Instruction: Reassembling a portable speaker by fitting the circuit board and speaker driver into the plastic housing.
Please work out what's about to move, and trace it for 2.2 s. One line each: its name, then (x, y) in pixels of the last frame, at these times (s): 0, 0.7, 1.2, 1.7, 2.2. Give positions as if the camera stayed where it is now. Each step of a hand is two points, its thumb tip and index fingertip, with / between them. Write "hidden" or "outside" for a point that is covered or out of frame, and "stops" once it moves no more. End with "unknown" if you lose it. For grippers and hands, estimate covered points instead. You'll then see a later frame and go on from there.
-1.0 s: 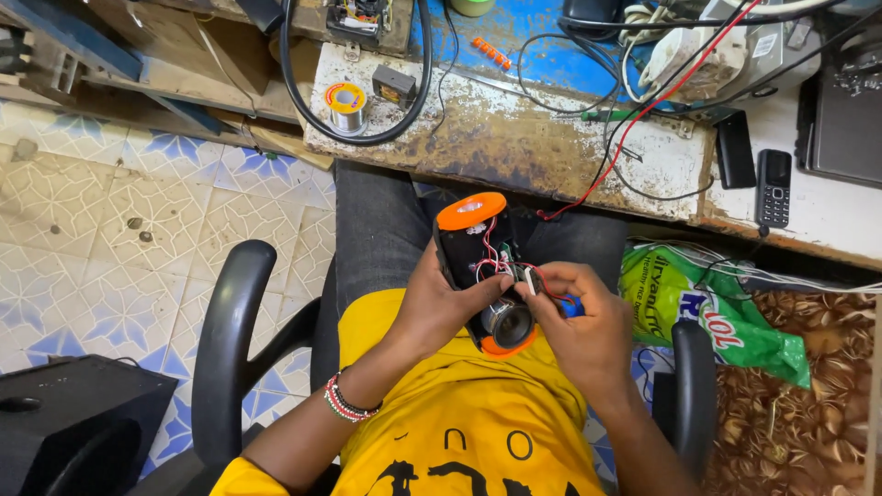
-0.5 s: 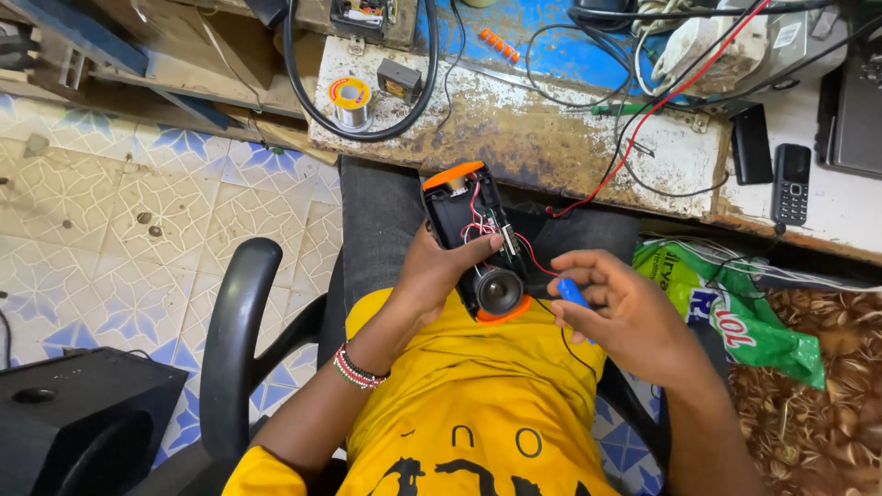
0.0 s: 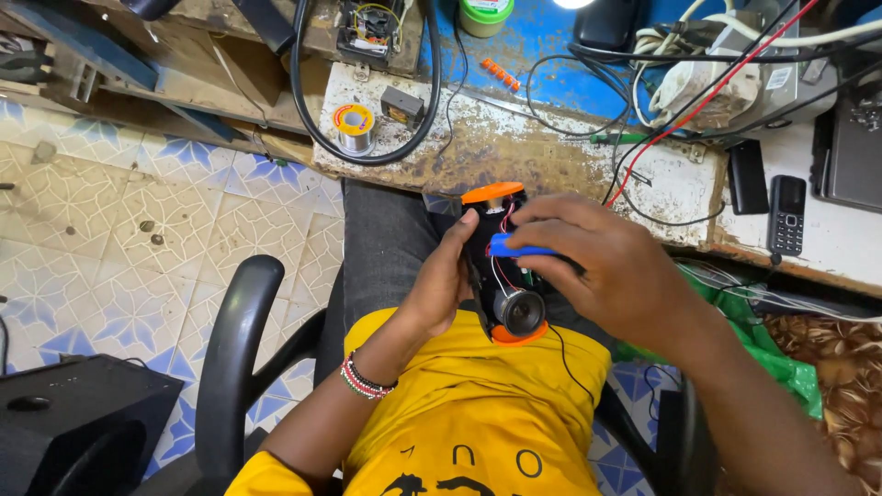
black and orange portable speaker: (504, 265) (492, 244) (480, 235) (513, 147) (464, 97)
blue cylindrical battery: (521, 247) (473, 232) (456, 225) (480, 146) (435, 100)
left hand: (472, 216)/(502, 217) (458, 200)/(468, 231) (477, 217)/(469, 217) (491, 133)/(506, 119) (447, 89)/(456, 76)
right hand: (525, 261)/(509, 245) (495, 274)/(466, 248) (556, 242)/(554, 221) (534, 246)/(587, 186) (689, 311)/(651, 328)

